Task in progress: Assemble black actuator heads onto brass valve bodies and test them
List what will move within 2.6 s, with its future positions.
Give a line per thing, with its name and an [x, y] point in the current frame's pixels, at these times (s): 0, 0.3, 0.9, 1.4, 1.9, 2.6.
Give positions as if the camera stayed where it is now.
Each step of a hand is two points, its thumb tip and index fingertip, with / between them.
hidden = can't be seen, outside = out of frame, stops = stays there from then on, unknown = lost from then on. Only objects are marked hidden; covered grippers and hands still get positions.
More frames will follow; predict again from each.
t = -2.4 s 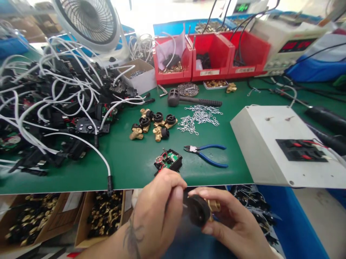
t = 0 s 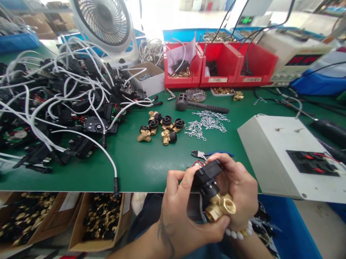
brass valve body with black collar: [218, 205] [192, 179] [192, 181] [192, 182] [194, 183] [194, 185]
black actuator head with circuit board: [208, 173] [184, 158] [186, 159] [186, 161] [189, 161] [189, 163]
small metal retaining clip: hidden hidden [207, 143] [205, 163] [189, 169] [185, 174]
left hand: [218, 213]/[199, 166] [195, 188]/[179, 153] [196, 190]/[181, 153] [196, 188]/[180, 151] [199, 189]/[182, 152] [199, 191]/[183, 153]
right hand: [231, 159]/[211, 161] [203, 137]/[207, 135] [211, 146]/[208, 147] [207, 158]/[201, 158] [200, 164]/[193, 170] [195, 166]/[190, 172]

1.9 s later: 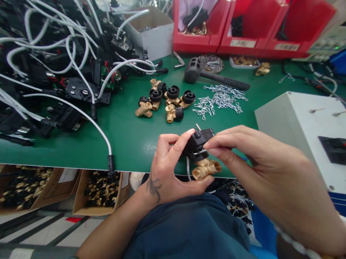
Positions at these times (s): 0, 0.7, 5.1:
brass valve body with black collar: [205, 168] [204, 169] [209, 176]
black actuator head with circuit board: [199, 142] [198, 144] [205, 146]
left hand: [209, 174]/[193, 130] [208, 176]/[194, 130] [208, 177]/[203, 133]
right hand: [217, 145]/[208, 152] [211, 147]/[204, 154] [263, 158]/[245, 154]

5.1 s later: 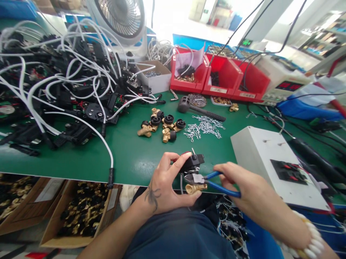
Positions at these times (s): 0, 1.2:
right hand: [231, 173]/[220, 170] [198, 167]/[196, 170]

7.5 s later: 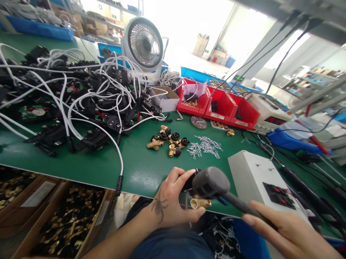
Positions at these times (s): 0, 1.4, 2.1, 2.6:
brass valve body with black collar: [200, 202] [196, 192] stops
black actuator head with circuit board: [191, 180] [192, 173] stops
blue-handled cutting pliers: hidden [261, 192] [245, 197] [212, 190]
black rubber mallet: [227, 194] [194, 129] stops
left hand: [199, 206]/[196, 170] [194, 196]/[187, 182] stops
right hand: [241, 212]/[242, 220] [236, 196]/[236, 180] [235, 190]/[229, 182] [232, 190]/[221, 184]

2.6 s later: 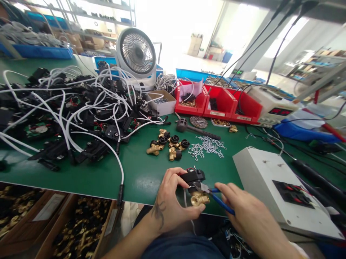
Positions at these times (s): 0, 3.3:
blue-handled cutting pliers: [215, 195] [222, 186]
left hand: [197, 203]/[187, 189] [194, 170]/[191, 168]
right hand: [236, 193]/[224, 187] [274, 149]/[265, 160]

